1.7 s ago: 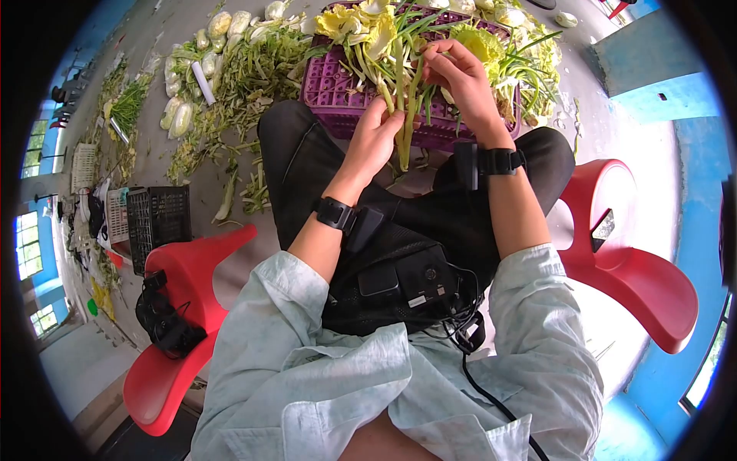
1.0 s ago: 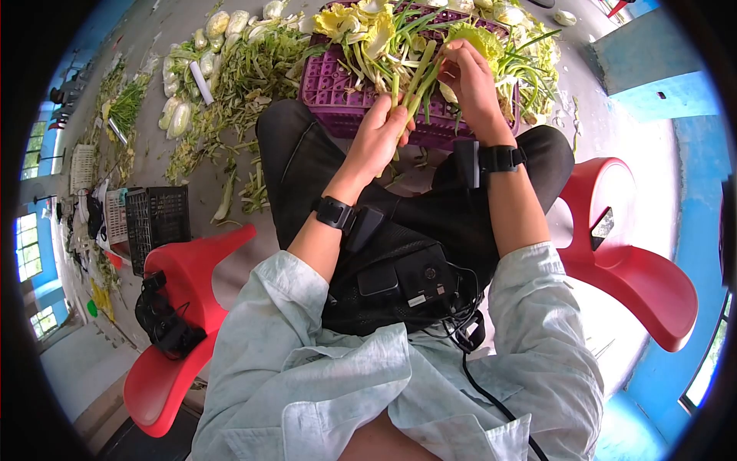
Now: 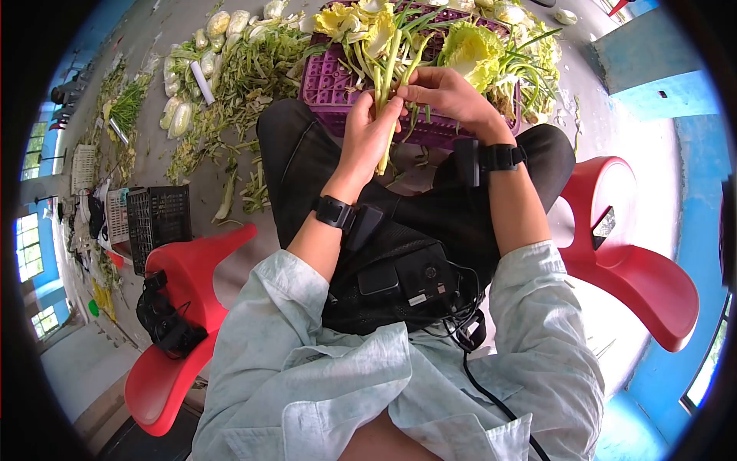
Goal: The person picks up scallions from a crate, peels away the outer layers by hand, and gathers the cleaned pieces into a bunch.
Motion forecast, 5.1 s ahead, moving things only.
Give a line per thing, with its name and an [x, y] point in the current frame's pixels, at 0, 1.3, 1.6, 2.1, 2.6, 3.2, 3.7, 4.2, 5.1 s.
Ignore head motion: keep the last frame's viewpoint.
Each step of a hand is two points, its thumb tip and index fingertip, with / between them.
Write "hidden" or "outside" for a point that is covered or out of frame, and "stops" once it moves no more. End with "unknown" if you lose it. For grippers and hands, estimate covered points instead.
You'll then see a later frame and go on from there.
left hand: [398, 100]/[400, 96] [398, 100]/[396, 100] [400, 104]/[396, 101] [397, 100]/[398, 96] [397, 102]/[399, 97] [390, 97]/[394, 97] [389, 96]/[393, 98] [386, 94]/[392, 98] [382, 93]/[395, 97]
right hand: [401, 92]/[400, 94] [408, 78]/[408, 81] [407, 80]/[406, 82] [403, 91]/[398, 91] [402, 93]/[400, 94] [402, 92]/[400, 92] [399, 88]/[399, 91] [400, 90]/[394, 86] [398, 94]/[392, 90]

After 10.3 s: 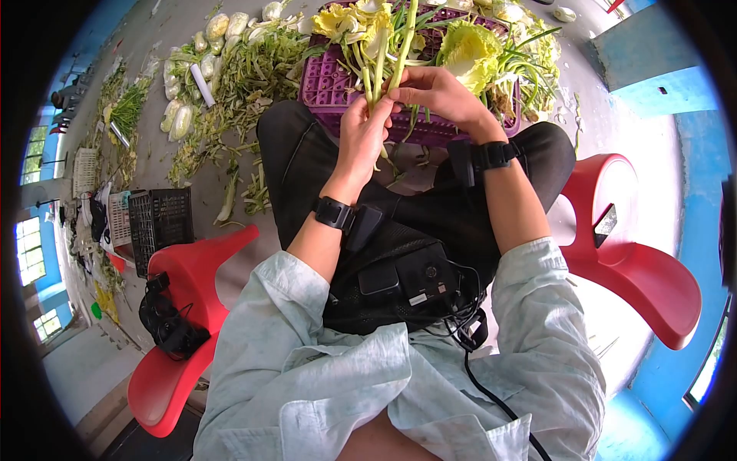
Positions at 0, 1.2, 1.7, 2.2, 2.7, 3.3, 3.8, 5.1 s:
bunch of peeled scallion stalks: [374, 100] [377, 100] [376, 100] [362, 101] [362, 109] [358, 113] [360, 112] [363, 117]
pale green scallion stalk: [400, 68] [406, 69] [407, 69] [377, 91] [367, 102] hidden hidden hidden
left hand: [389, 98]/[394, 97] [387, 99]/[397, 98] [384, 98]/[392, 99] [371, 96]/[377, 88] [373, 101]/[369, 87] [371, 102]/[366, 94] [373, 103]/[368, 95] [379, 108]/[370, 101]
right hand: [394, 93]/[391, 94] [396, 98]/[392, 97] [395, 98]/[391, 96] [396, 138]/[390, 131] [398, 137]/[393, 130] [409, 116]/[406, 93] [411, 85]/[406, 79] [433, 65]/[431, 56]

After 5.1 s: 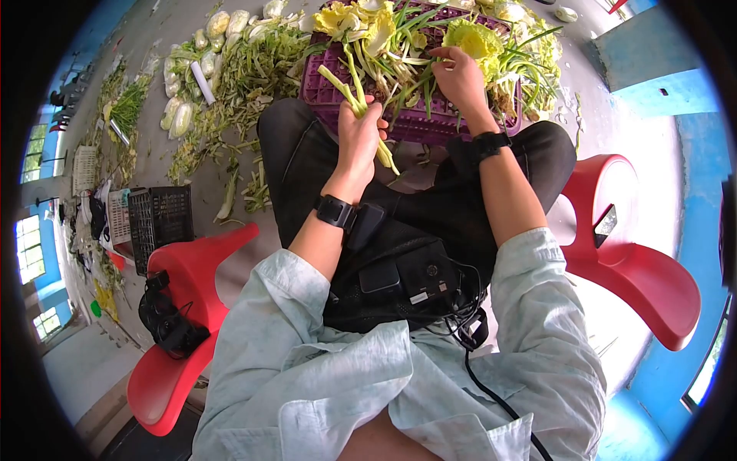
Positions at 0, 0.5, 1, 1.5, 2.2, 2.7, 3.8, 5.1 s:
bunch of peeled scallion stalks: [365, 115] [353, 119] [351, 120] [364, 112] [366, 107] [363, 119] [373, 115] [354, 113]
scallion with green leaves and white root: hidden [395, 86] [393, 83] [398, 76] [391, 76] [381, 110] [372, 112] [364, 72]
left hand: [381, 107]/[372, 100] [367, 109]/[362, 105] [365, 109]/[361, 104] [379, 102]/[379, 97] [376, 97]/[377, 87] [363, 88]/[375, 95] [401, 109]/[397, 104] [364, 95]/[363, 89]
right hand: [435, 64]/[433, 55] [401, 72]/[400, 57] [398, 65]/[401, 60] [411, 39]/[415, 40] [404, 58]/[397, 53] [398, 99]/[395, 92] [400, 89]/[399, 85] [392, 96]/[395, 92]

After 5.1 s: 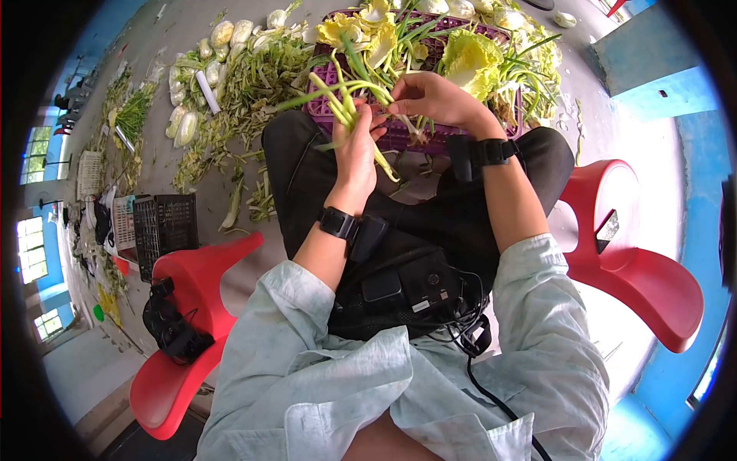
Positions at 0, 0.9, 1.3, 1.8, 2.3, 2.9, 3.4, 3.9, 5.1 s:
left hand: [367, 107]/[365, 102] [369, 104]/[376, 95] [376, 107]/[381, 97] [380, 109]/[383, 101] [371, 108]/[376, 97] [369, 110]/[376, 100] [368, 111]/[374, 103] [370, 111]/[375, 104] [374, 108]/[383, 101]
right hand: [394, 108]/[396, 105] [393, 128]/[391, 123] [386, 126]/[383, 117] [397, 87]/[397, 87] [416, 61]/[415, 50] [433, 47]/[426, 46] [431, 51]/[431, 52] [440, 44]/[436, 48] [410, 64]/[410, 61]

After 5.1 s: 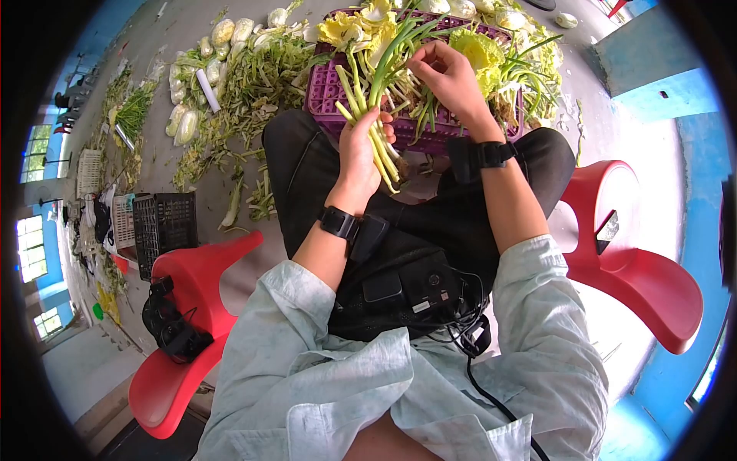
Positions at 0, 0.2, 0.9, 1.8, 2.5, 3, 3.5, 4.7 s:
right hand: [412, 64]/[412, 61] [402, 72]/[401, 65] [403, 81]/[402, 72] [401, 85]/[403, 78] [403, 85]/[401, 77] [402, 85]/[402, 79] [403, 85]/[404, 78] [390, 96]/[396, 107]

